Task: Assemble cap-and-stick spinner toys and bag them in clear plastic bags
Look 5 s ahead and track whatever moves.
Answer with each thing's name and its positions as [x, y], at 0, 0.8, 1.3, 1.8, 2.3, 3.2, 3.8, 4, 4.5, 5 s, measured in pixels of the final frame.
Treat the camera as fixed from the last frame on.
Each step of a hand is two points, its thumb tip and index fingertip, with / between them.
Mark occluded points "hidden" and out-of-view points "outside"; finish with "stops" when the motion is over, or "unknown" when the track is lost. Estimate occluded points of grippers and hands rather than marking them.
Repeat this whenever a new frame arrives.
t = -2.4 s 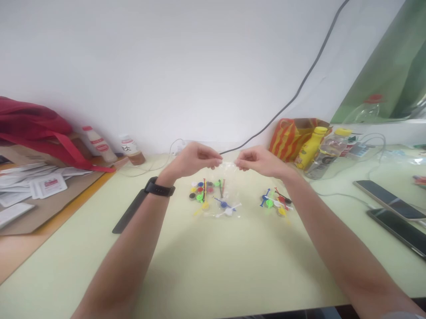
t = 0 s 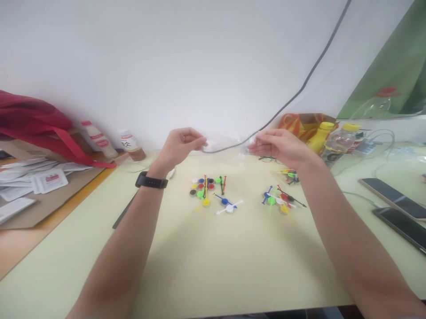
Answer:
clear plastic bag: [228, 158] [235, 160] [233, 186] [229, 173] [231, 169] [229, 168] [227, 166] [227, 167] [228, 171] [229, 172]
blue spinner toy: [266, 195] [266, 195] [266, 195] [266, 195] [266, 195] [262, 189] [250, 143] [244, 151] [214, 179] [214, 179]
left hand: [208, 139]/[205, 142] [215, 131]/[222, 142] [224, 200]/[244, 171] [220, 190]/[228, 181] [219, 178]/[223, 168] [221, 177]/[223, 170] [219, 175]/[224, 171] [220, 172]/[227, 170] [224, 175]/[229, 178] [223, 178]/[229, 180]
right hand: [256, 136]/[254, 142] [257, 134]/[214, 149] [242, 221]/[213, 198] [250, 173]/[239, 172] [263, 163]/[266, 167] [273, 191]/[272, 188] [264, 141]/[263, 140] [256, 149]/[254, 147] [244, 160]/[243, 159] [279, 194]/[277, 189]

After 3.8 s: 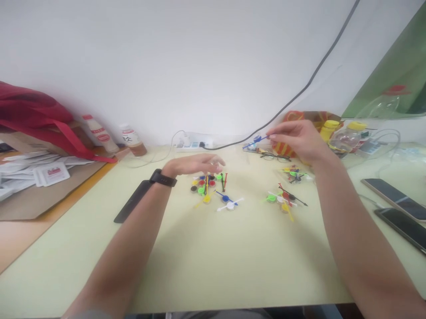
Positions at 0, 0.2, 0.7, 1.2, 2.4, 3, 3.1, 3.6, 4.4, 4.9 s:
blue spinner toy: [257, 139] [252, 147] [219, 175] [219, 175] [216, 175] [221, 173] [223, 173] [228, 177] [230, 172] [226, 168]
red and black spinner toys: [288, 196] [288, 196] [288, 196] [288, 196] [273, 165] [259, 146] [255, 149] [246, 158] [238, 165] [227, 162]
left hand: [222, 172]/[226, 168] [224, 168]/[230, 167] [227, 172]/[232, 175] [226, 174]/[232, 177] [224, 174]/[231, 175] [223, 165]/[237, 167] [224, 165]/[239, 166] [232, 164]/[244, 169] [231, 144]/[248, 165] [231, 152]/[233, 161]
right hand: [269, 138]/[268, 137] [261, 146]/[258, 144] [248, 157]/[247, 156] [281, 192]/[279, 187] [274, 159]/[277, 160] [276, 138]/[281, 135] [269, 141]/[272, 138] [259, 153]/[262, 149] [255, 152]/[258, 155] [271, 186]/[267, 180]

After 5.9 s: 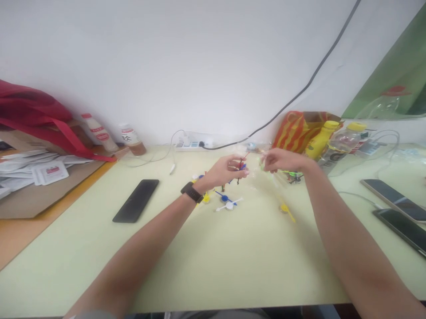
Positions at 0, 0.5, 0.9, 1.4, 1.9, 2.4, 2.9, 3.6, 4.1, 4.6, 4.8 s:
clear plastic bag: [248, 165] [248, 169] [249, 168] [251, 171] [253, 174] [253, 175] [250, 168] [249, 199] [258, 213] [258, 213] [253, 210]
blue spinner toy: [243, 167] [244, 168] [246, 168] [249, 173] [252, 177] [253, 176] [252, 167] [254, 205] [255, 210] [256, 215] [257, 216]
red and black spinner toys: [240, 166] [244, 167] [247, 167] [251, 171] [253, 176] [253, 176] [251, 167] [247, 207] [257, 220] [254, 225] [251, 220]
green and white spinner toys: [265, 164] [284, 113] [257, 142] [259, 154] [262, 164] [255, 167] [245, 167] [240, 208] [250, 225] [252, 228] [247, 222]
left hand: [251, 175]/[248, 164] [252, 177]/[249, 170] [254, 174]/[250, 165] [255, 177]/[252, 167] [258, 183]/[255, 172] [259, 180]/[256, 171] [256, 172]/[253, 164] [260, 223]/[256, 198] [263, 232]/[261, 218] [259, 238]/[258, 218] [257, 227]/[253, 221]
right hand: [264, 173]/[263, 169] [282, 124]/[295, 113] [258, 146]/[263, 149] [263, 147]/[265, 150] [260, 158]/[262, 157] [260, 157]/[262, 160] [264, 164]/[271, 164] [267, 191]/[261, 196] [276, 209]/[269, 214] [282, 205]/[279, 198] [283, 203]/[275, 195]

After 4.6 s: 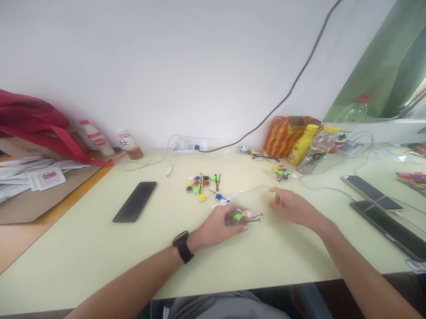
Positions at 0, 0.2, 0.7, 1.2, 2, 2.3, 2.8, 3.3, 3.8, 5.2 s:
clear plastic bag: [249, 208] [244, 206] [234, 195] [230, 192] [224, 187] [226, 192] [232, 205] [231, 214] [228, 220] [229, 214]
blue spinner toy: [247, 209] [248, 211] [234, 205] [229, 204] hidden hidden [233, 214] [231, 224] [226, 228] [225, 225]
red and black spinner toys: [246, 219] [242, 214] [234, 207] [231, 202] [226, 198] [228, 200] [235, 210] [233, 222] [231, 227] [231, 224]
green and white spinner toys: [239, 216] [235, 211] [228, 203] [223, 199] [220, 196] [221, 198] [226, 211] [226, 217] stops
yellow spinner toy: hidden hidden [259, 148] [237, 176] [220, 189] [222, 192] [228, 205] [229, 211] [228, 214] [227, 210]
left hand: [250, 229]/[249, 213] [247, 220]/[244, 216] [243, 217]/[233, 208] [238, 209]/[234, 196] [234, 203]/[228, 190] [236, 205]/[231, 189] [235, 198]/[238, 195] [235, 200]/[239, 197] [230, 204]/[230, 194] [226, 191]/[226, 192]
right hand: [271, 201]/[269, 195] [272, 199]/[265, 193] [267, 135]/[274, 134] [236, 166]/[240, 169] [226, 177]/[229, 183] [235, 183]/[236, 187] [239, 189]/[238, 194] [236, 195]/[239, 196] [234, 201]/[234, 191] [235, 191]/[234, 196]

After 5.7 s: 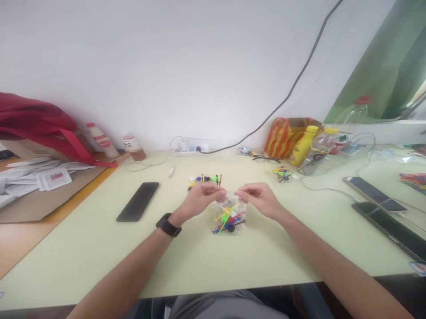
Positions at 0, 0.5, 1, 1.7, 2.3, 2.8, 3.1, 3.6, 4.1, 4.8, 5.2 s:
clear plastic bag: [230, 215] [232, 216] [230, 215] [229, 210] [230, 207] [229, 206] [229, 206] [228, 204] [228, 203] [230, 201] [231, 202]
red and black spinner toys: [232, 225] [234, 226] [233, 224] [231, 220] [232, 214] [231, 214] [232, 214] [231, 210] [230, 210] [232, 206] [234, 206]
green and white spinner toys: [225, 218] [228, 220] [226, 217] [225, 214] [226, 209] [225, 208] [226, 207] [226, 204] [224, 203] [227, 200] [229, 202]
yellow spinner toy: [228, 211] [228, 212] [227, 211] [226, 208] [225, 204] [225, 203] [226, 203] [225, 200] [224, 200] [226, 197] [227, 198]
left hand: [226, 194]/[227, 195] [227, 194]/[228, 197] [226, 194]/[226, 195] [224, 192]/[224, 191] [220, 189]/[223, 188] [222, 190]/[222, 185] [222, 189]/[220, 190] [222, 191]/[222, 189] [221, 189]/[220, 190] [220, 188]/[220, 188] [222, 191]/[222, 192]
right hand: [237, 194]/[237, 200] [237, 192]/[239, 197] [236, 196]/[236, 197] [236, 194]/[234, 191] [242, 191]/[237, 188] [238, 191]/[235, 186] [239, 190]/[237, 188] [241, 189]/[238, 189] [238, 189]/[237, 190] [244, 187]/[239, 184] [243, 188]/[240, 187]

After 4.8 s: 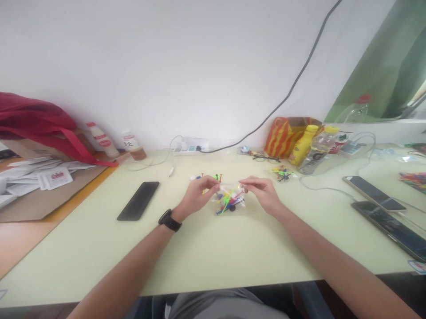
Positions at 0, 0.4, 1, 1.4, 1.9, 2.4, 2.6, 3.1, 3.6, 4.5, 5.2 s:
clear plastic bag: [230, 199] [231, 201] [233, 211] [235, 215] [232, 213] [231, 216] [232, 216] [238, 220] [260, 208] [306, 189] [305, 196]
red and black spinner toys: [232, 205] [234, 205] [237, 215] [237, 221] [234, 219] [233, 224] [234, 223] [240, 227] [262, 214] hidden [306, 199]
green and white spinner toys: [227, 198] [229, 201] [231, 211] [232, 215] [228, 213] [226, 217] [227, 217] [233, 220] [255, 209] hidden hidden
yellow spinner toy: [226, 196] [227, 196] [230, 207] [232, 210] [229, 208] [228, 212] [228, 212] [234, 214] [255, 204] hidden hidden
blue and white spinner toys: hidden hidden hidden hidden hidden hidden hidden hidden [222, 199] [227, 200] [243, 184]
left hand: [220, 187]/[220, 186] [222, 190]/[222, 191] [228, 196]/[228, 199] [232, 200]/[230, 204] [226, 196]/[222, 201] [230, 201]/[230, 198] [230, 201]/[229, 203] [230, 202]/[223, 205] [223, 189]/[220, 193] [228, 204]/[231, 200] [205, 191]/[207, 189]
right hand: [244, 185]/[239, 183] [243, 187]/[240, 186] [235, 197]/[232, 197] [231, 200]/[235, 205] [240, 198]/[248, 202] [239, 200]/[249, 206] [238, 201]/[243, 205] [243, 204]/[248, 209] [265, 198]/[267, 201] [284, 199]/[284, 200] [247, 185]/[246, 186]

